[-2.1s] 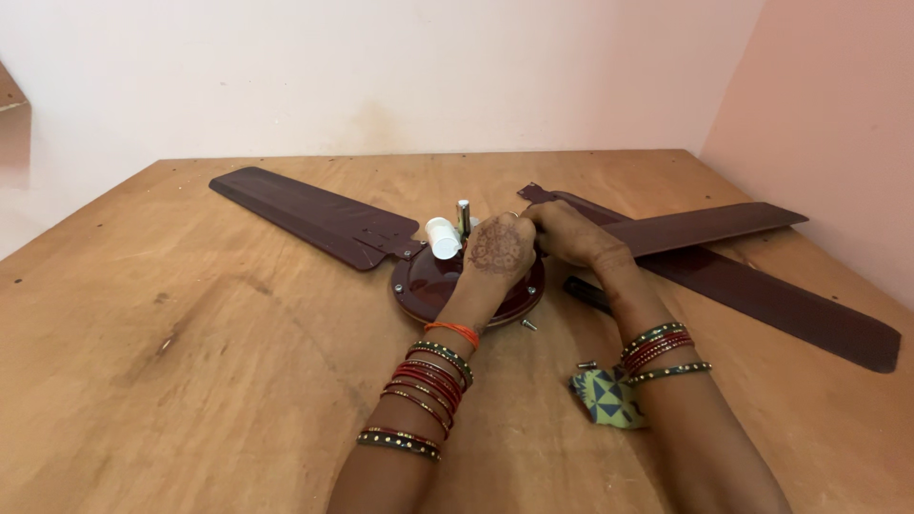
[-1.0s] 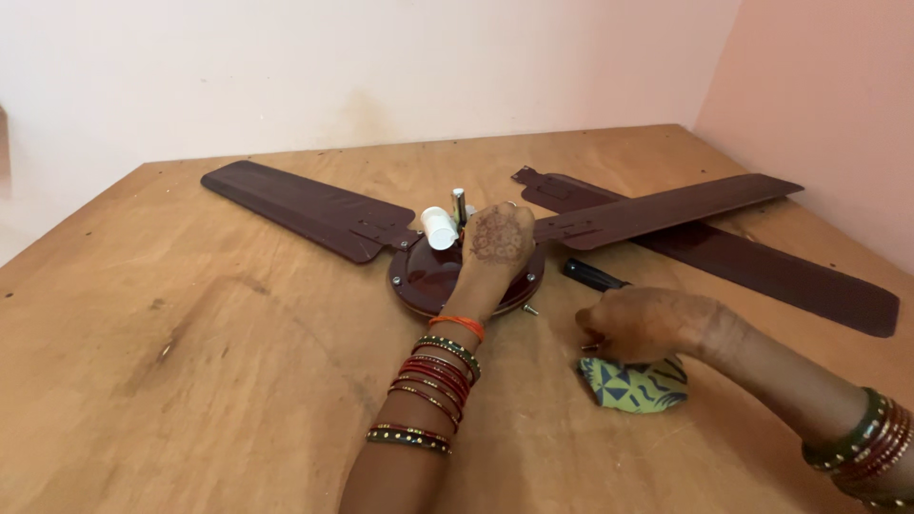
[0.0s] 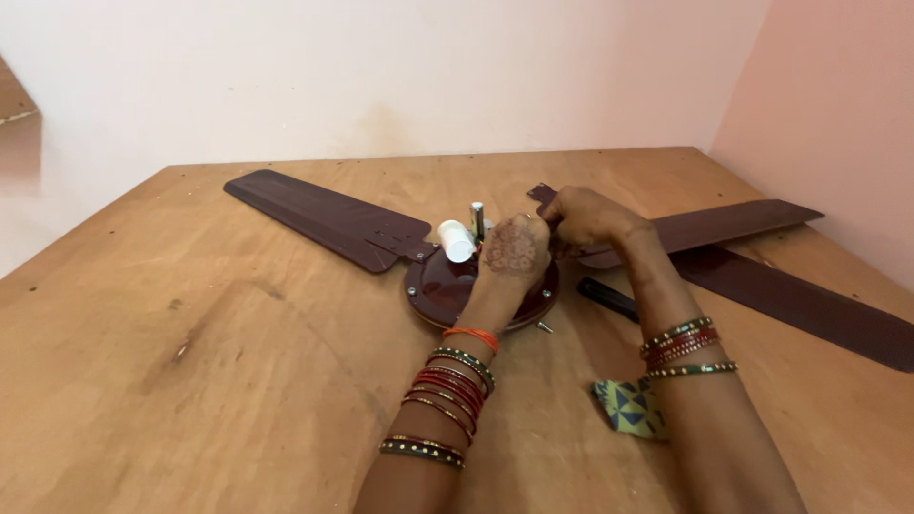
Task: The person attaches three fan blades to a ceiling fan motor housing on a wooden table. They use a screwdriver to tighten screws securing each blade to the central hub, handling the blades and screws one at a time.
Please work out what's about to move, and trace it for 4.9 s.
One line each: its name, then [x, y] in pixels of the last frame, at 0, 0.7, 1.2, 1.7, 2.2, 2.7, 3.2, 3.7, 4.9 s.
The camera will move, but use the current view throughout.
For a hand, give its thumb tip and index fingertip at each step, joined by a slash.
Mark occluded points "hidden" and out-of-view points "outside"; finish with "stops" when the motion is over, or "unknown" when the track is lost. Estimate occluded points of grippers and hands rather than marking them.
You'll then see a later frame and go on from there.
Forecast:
left hand: [541, 242]/[534, 236] [541, 239]/[536, 239] [539, 239]/[536, 240] [527, 204]/[526, 175] [531, 207]/[530, 180] [533, 206]/[527, 203] [532, 209]/[524, 207] [526, 210]/[520, 209] [528, 220]/[520, 220]
right hand: [558, 241]/[548, 242] [564, 247]/[551, 238] [565, 244]/[554, 238] [546, 241]/[544, 239] [561, 250]/[553, 242] [549, 250]/[557, 246] [555, 248]/[558, 243] [548, 238]/[561, 240] [547, 241]/[568, 250]

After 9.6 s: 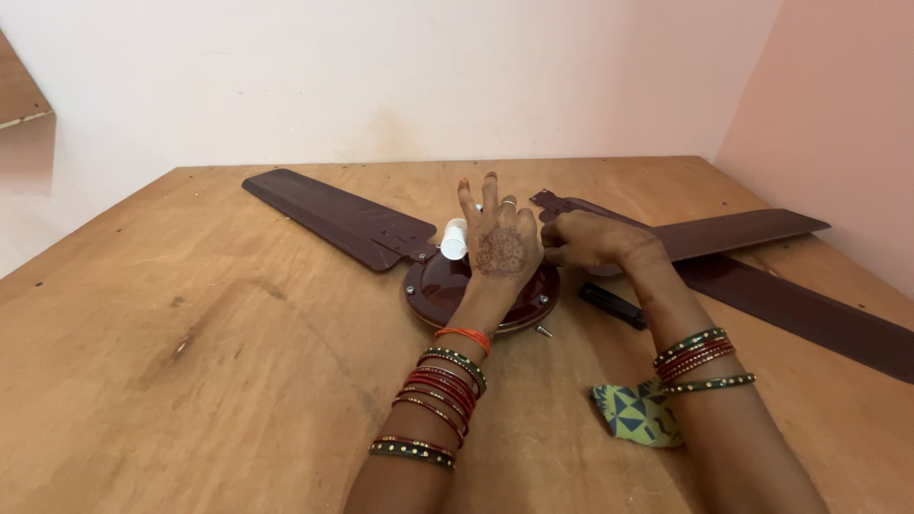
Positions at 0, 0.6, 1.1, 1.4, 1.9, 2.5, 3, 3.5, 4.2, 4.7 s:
black-handled screwdriver: [617, 307] [617, 307] [622, 306] [610, 266] [565, 175] [552, 181] [543, 185] [543, 187] [540, 188] [549, 187]
left hand: [529, 221]/[518, 227] [541, 238]/[517, 237] [517, 221]/[520, 216] [522, 218]/[523, 219] [525, 202]/[530, 183] [569, 155]/[539, 181] [565, 168]/[530, 180] [547, 172]/[534, 175] [557, 168]/[525, 166] [559, 179]/[544, 175]
right hand: [546, 255]/[556, 257] [616, 291]/[625, 290] [628, 322]/[619, 283] [611, 282]/[619, 273] [566, 177]/[556, 153] [550, 179]/[556, 165] [541, 191]/[547, 174] [544, 186]/[541, 140] [542, 189]/[539, 144] [554, 178]/[535, 131]

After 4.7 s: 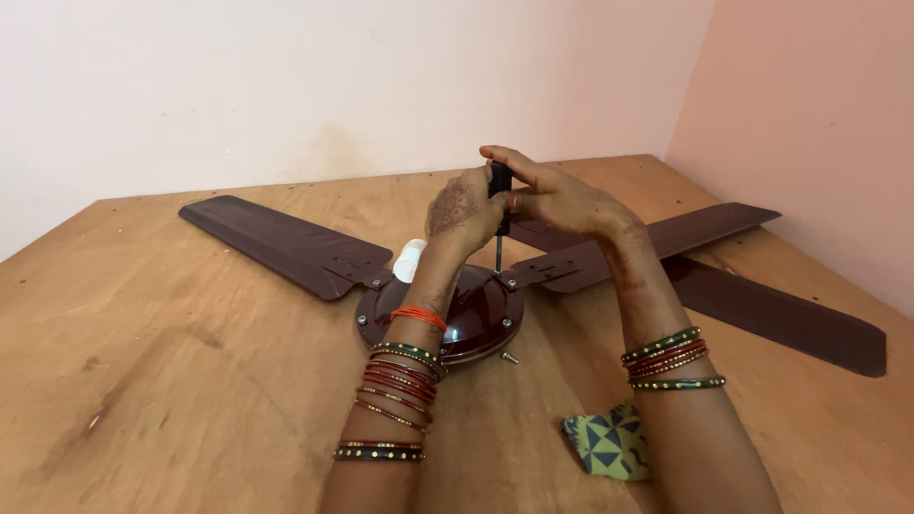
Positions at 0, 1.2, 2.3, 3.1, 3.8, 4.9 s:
black-handled screwdriver: [500, 207] [500, 209] [506, 215] [505, 212] [513, 206] [515, 224]
left hand: [511, 198]/[496, 193] [513, 211]/[488, 212] [514, 221]/[495, 210] [505, 231]/[490, 222] [528, 246]/[504, 246] [528, 250]/[502, 242]
right hand: [505, 197]/[481, 148] [492, 186]/[492, 161] [502, 186]/[503, 162] [502, 185]/[499, 161] [507, 188]/[501, 167] [496, 203]/[529, 184]

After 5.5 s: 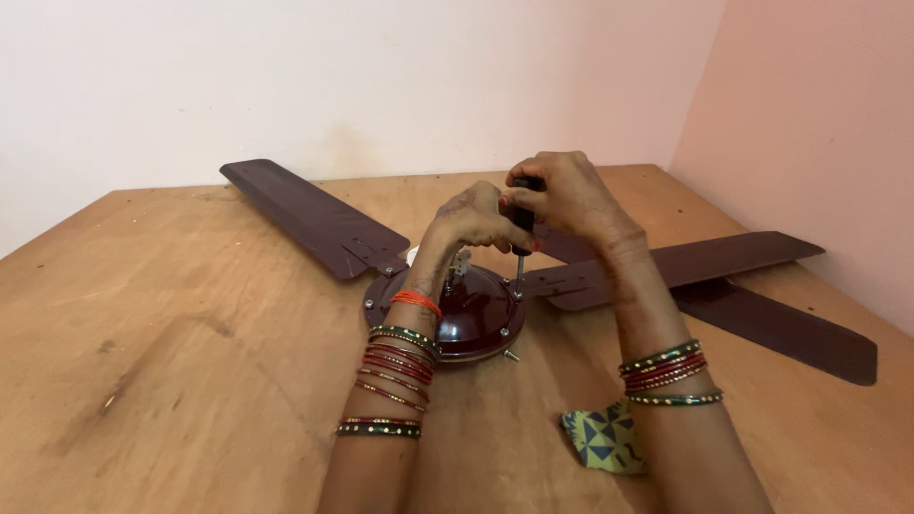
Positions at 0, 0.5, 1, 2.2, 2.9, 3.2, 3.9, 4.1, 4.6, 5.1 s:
maroon ceiling fan motor housing: [447, 310] [447, 310] [447, 310] [447, 310] [447, 310] [447, 310] [451, 304] [452, 308] [463, 319] [467, 330]
maroon fan blade: [683, 263] [683, 263] [683, 263] [683, 263] [683, 263] [683, 263] [688, 254] [668, 228] [621, 206] [570, 186]
black-handled screwdriver: [523, 224] [520, 228] [518, 230] [528, 226] [526, 227] [528, 228] [603, 271] [590, 274] [573, 267] [553, 267]
left hand: [530, 250]/[511, 240] [531, 241]/[517, 240] [544, 254]/[510, 246] [531, 256]/[514, 248] [532, 259]/[511, 256] [531, 256]/[514, 250] [425, 219]/[430, 236] [412, 231]/[427, 252] [408, 233]/[415, 274] [405, 253]/[420, 286]
right hand: [507, 196]/[511, 182] [519, 205]/[507, 181] [515, 208]/[508, 188] [533, 214]/[507, 182] [526, 209]/[515, 195] [524, 207]/[510, 194] [563, 310]/[546, 275] [561, 303]/[546, 272] [541, 284]/[536, 261] [532, 278]/[518, 271]

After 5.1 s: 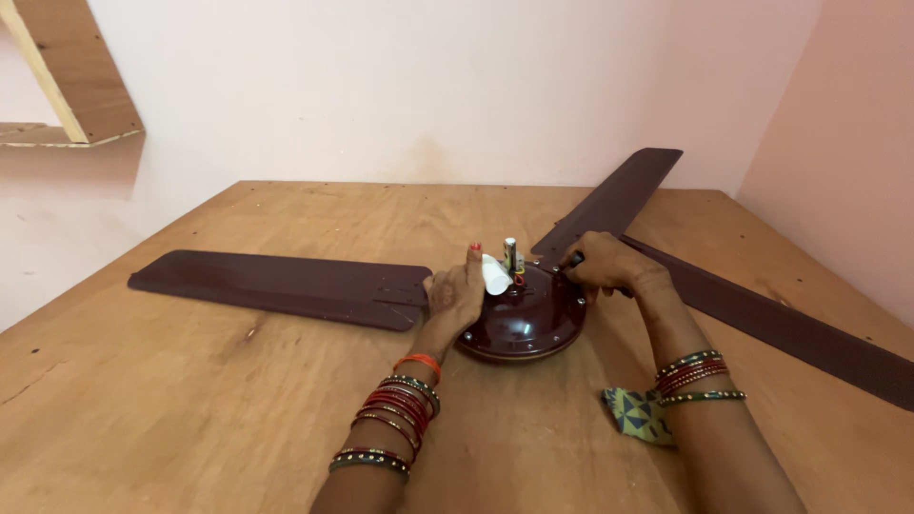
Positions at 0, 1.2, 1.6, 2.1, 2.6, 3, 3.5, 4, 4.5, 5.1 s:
maroon ceiling fan motor housing: [520, 313] [490, 367] [457, 385] [459, 343] [469, 319] [455, 323] [468, 312] [466, 297] stops
maroon fan blade: [617, 201] [534, 233] [454, 237] [387, 229] stops
maroon fan blade: [750, 311] [750, 311] [750, 311] [750, 311] [750, 311] [699, 301] [692, 285] [687, 304] [708, 319] [702, 303]
black-handled screwdriver: [597, 267] [560, 298] [534, 303] [587, 310] [621, 259] [633, 281] [633, 256] [599, 253] [609, 267] [612, 254]
left hand: [477, 245]/[483, 275] [472, 365]/[419, 341] [486, 467]/[402, 354] [523, 389]/[429, 322] [531, 351]/[434, 301] [507, 221]/[473, 232] [508, 275]/[476, 265] [505, 267]/[481, 251] [554, 227]/[510, 239] [530, 220]/[522, 219]
right hand: [578, 274]/[567, 268] [522, 321]/[489, 302] [483, 328]/[450, 301] [538, 323]/[519, 305] [581, 270]/[580, 259] [589, 277]/[598, 266] [574, 249]/[604, 243] [553, 268]/[566, 249] [568, 293]/[571, 258] [576, 274]/[568, 232]

